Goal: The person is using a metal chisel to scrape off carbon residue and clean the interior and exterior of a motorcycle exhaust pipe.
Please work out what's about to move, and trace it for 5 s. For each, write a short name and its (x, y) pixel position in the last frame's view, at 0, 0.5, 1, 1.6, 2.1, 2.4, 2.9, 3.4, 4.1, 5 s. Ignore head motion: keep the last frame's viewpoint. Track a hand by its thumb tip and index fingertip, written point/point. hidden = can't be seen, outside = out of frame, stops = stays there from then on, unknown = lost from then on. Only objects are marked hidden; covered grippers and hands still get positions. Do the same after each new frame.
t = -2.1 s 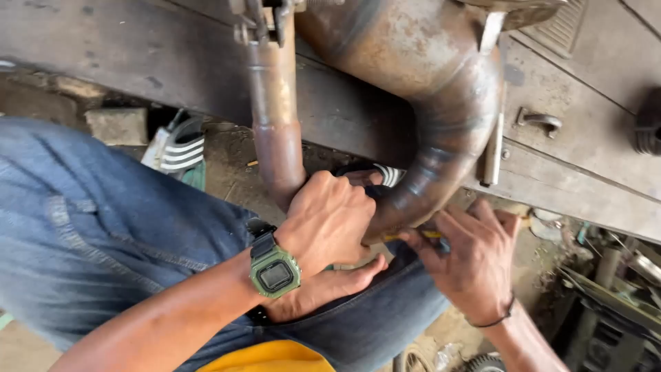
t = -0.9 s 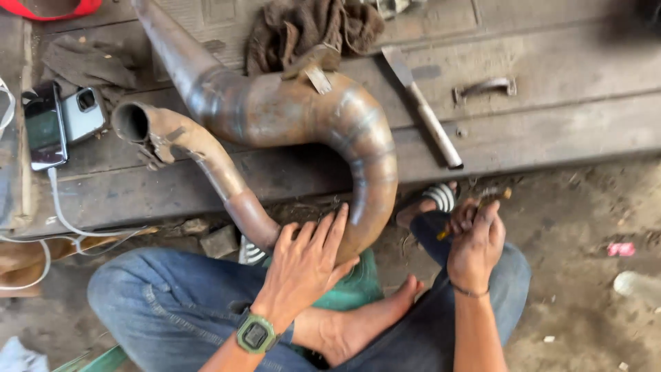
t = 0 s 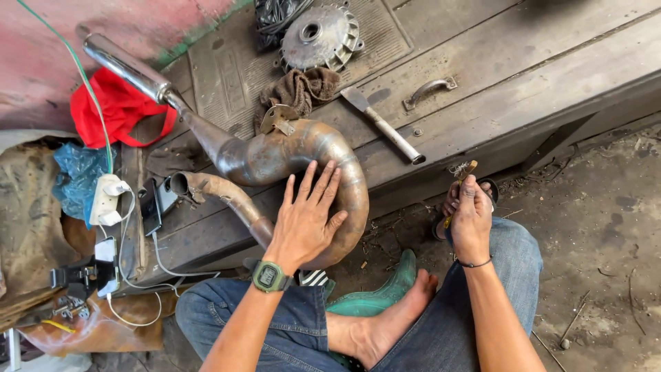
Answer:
curved metal motorcycle exhaust pipe: (279, 153) (279, 153) (279, 153) (279, 153) (279, 153) (279, 153) (279, 153) (279, 153) (279, 157) (290, 160)
yellow-handled wire brush: (460, 189) (453, 188) (439, 193) (425, 198) (423, 208) (430, 208) (427, 186) (419, 143) hidden (379, 176)
flat metal chisel scraper: (382, 124) (382, 124) (382, 124) (382, 124) (382, 124) (382, 124) (382, 124) (382, 124) (327, 164) (283, 144)
left hand: (348, 213)/(340, 170) (351, 244)/(348, 202) (360, 254)/(358, 212) (367, 262)/(360, 221) (367, 250)/(353, 211) (345, 296)/(339, 257) (271, 278)/(245, 253) (263, 281)/(242, 258) (232, 224)/(208, 198) (229, 209)/(212, 188)
right hand: (471, 177)/(451, 198) (466, 175)/(448, 197) (444, 175)/(440, 197) (429, 180)/(423, 200) (427, 184)/(411, 201) (434, 182)/(414, 201) (419, 176)/(412, 164) (415, 132)/(421, 112) (322, 178)/(318, 159) (275, 158)/(277, 141)

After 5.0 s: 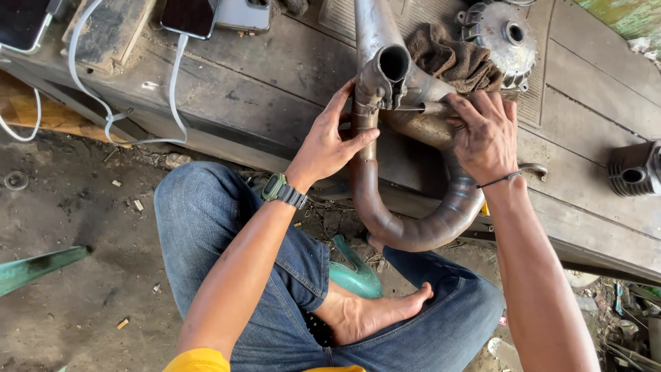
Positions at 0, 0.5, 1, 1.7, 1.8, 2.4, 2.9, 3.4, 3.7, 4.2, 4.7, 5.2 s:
curved metal motorcycle exhaust pipe: (423, 122) (427, 120) (428, 108) (429, 108) (430, 109) (431, 108) (431, 110) (431, 113) (433, 114) (424, 113) (416, 107) (424, 106)
flat metal chisel scraper: (454, 110) (455, 109) (398, 182) (384, 171) (387, 170) (394, 169) (394, 167) (397, 168) (403, 176) (394, 166) (391, 163) (421, 174)
left hand: (378, 128)/(355, 77) (372, 131)/(355, 82) (371, 126)/(361, 85) (370, 124)/(361, 85) (370, 125)/(359, 86) (371, 124)/(362, 86) (370, 126)/(363, 87) (370, 126)/(364, 88) (372, 126)/(364, 88) (361, 137)/(345, 100) (352, 140)/(331, 108) (368, 128)/(342, 90)
right hand: (447, 119)/(452, 101) (456, 122)/(453, 99) (393, 210)/(410, 174) (384, 201)/(396, 169) (386, 201)/(396, 168) (393, 197)/(401, 164) (395, 197)/(400, 166) (398, 197)/(405, 166) (406, 197)/(403, 174) (405, 190)/(402, 160) (404, 196)/(398, 158) (421, 203)/(428, 172)

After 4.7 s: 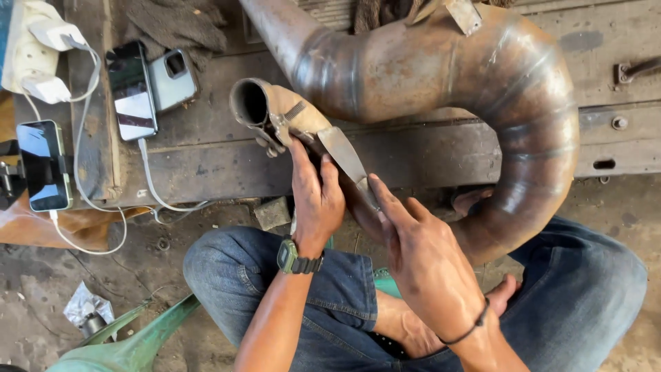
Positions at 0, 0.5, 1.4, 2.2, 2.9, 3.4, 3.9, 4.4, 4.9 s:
curved metal motorcycle exhaust pipe: (405, 72) (411, 70) (411, 217) (412, 222) (414, 209) stops
flat metal chisel scraper: (365, 186) (406, 187) (390, 293) (357, 293) (357, 280) (361, 282) (360, 279) (360, 280) (356, 260)
left hand: (327, 162)/(292, 135) (331, 147)/(289, 115) (305, 223)/(307, 183) (325, 239)/(311, 199) (334, 237)/(294, 177) (335, 238)/(299, 182) (339, 239)/(300, 182) (342, 242)/(309, 183) (340, 239)/(303, 183)
right hand: (390, 224)/(374, 175) (419, 224)/(420, 177) (402, 330)/(401, 271) (366, 328)/(361, 269) (382, 339)/(350, 270) (381, 337)/(350, 274) (382, 328)/(355, 267) (389, 325)/(361, 267) (378, 310)/(358, 254)

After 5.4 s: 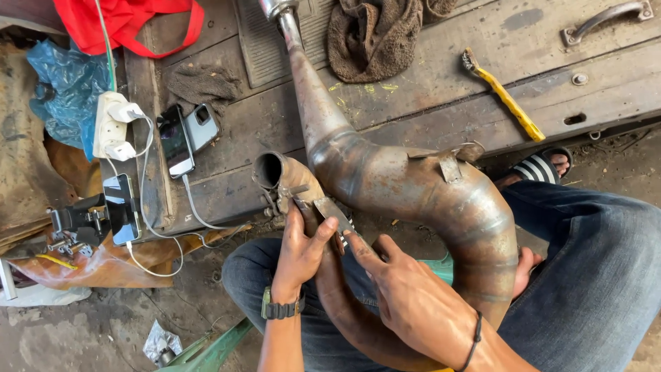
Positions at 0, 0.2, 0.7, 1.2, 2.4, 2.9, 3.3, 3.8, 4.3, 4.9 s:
curved metal motorcycle exhaust pipe: (398, 183) (397, 181) (398, 180) (399, 178) (393, 178) (395, 178) (390, 174) (375, 200) (373, 194) (376, 193)
flat metal chisel scraper: (349, 232) (348, 229) (353, 234) (367, 236) (361, 239) (378, 238) (408, 238) (420, 161) (366, 133) (374, 139)
left hand: (331, 219)/(306, 184) (330, 214)/(306, 180) (329, 216)/(307, 182) (333, 218)/(318, 191) (328, 209)/(310, 182) (314, 193)/(292, 172) (324, 193)/(299, 170) (310, 209)/(271, 175) (320, 199)/(267, 156) (320, 192)/(263, 155)
right hand: (387, 283)/(352, 235) (383, 282)/(349, 230) (380, 285)/(347, 231) (384, 282)/(353, 233) (380, 284)/(346, 231) (388, 275)/(380, 214) (424, 266)/(409, 221) (387, 188)/(392, 175) (333, 164)/(327, 150) (329, 191)/(341, 156)

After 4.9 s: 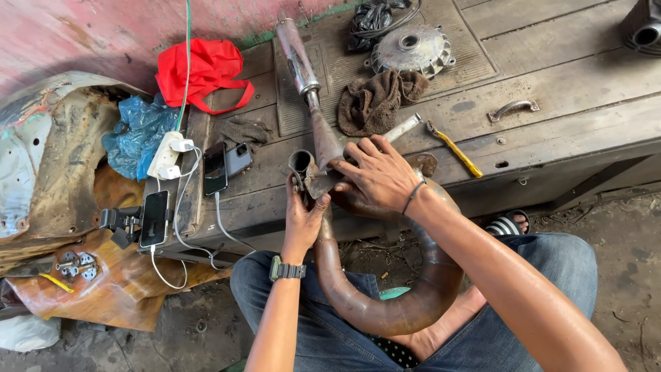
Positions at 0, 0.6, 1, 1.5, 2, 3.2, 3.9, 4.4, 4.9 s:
curved metal motorcycle exhaust pipe: (367, 198) (366, 203) (365, 202) (364, 203) (363, 205) (350, 204) (341, 209) (337, 210) (354, 215)
flat metal chisel scraper: (367, 155) (363, 161) (361, 162) (363, 163) (360, 165) (359, 174) (356, 184) (354, 186) (385, 191)
left hand: (328, 189)/(289, 167) (326, 196)/(299, 170) (329, 194)/(299, 169) (328, 192)/(303, 168) (325, 198)/(295, 173) (323, 201)/(295, 163) (324, 201)/(302, 175) (323, 195)/(312, 178) (350, 200)/(328, 165)
right hand: (335, 187)/(345, 167) (331, 193)/(339, 171) (328, 192)/(336, 173) (328, 191)/(334, 170) (326, 197)/(332, 175) (332, 197)/(330, 177) (326, 192)/(332, 175) (327, 193)/(345, 174) (364, 202)/(375, 168)

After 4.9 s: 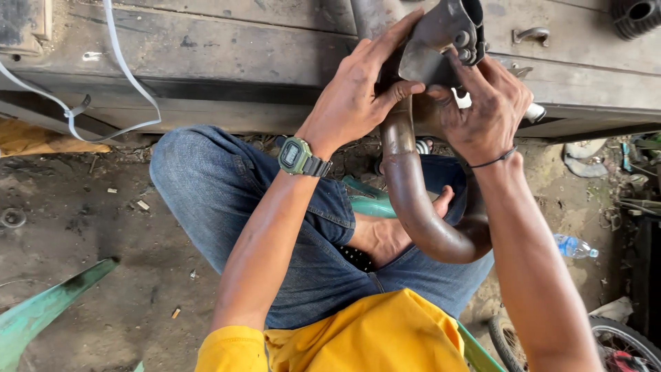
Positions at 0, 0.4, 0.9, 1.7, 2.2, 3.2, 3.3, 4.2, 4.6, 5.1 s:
curved metal motorcycle exhaust pipe: (426, 112) (441, 133) (467, 140) (473, 140) (487, 138) (467, 145) (466, 145) (471, 137) stops
flat metal chisel scraper: (463, 88) (474, 104) (480, 119) (478, 128) (484, 125) (492, 137) (494, 136) (494, 116) (486, 107) (485, 105)
left hand: (425, 86)/(417, 13) (447, 95)/(446, 28) (489, 100)/(480, 52) (507, 99)/(489, 51) (529, 101)/(505, 54) (493, 110)/(485, 55) (492, 110)/(487, 55) (500, 108)/(486, 59) (494, 101)/(486, 61) (493, 96)/(486, 63)
right hand: (431, 96)/(449, 49) (452, 102)/(471, 66) (465, 106)/(477, 95) (469, 113)/(474, 102) (469, 123)/(481, 118) (482, 125)/(493, 97) (483, 125)/(494, 98) (490, 116)/(484, 107) (483, 114)/(483, 105) (480, 112)/(477, 110)

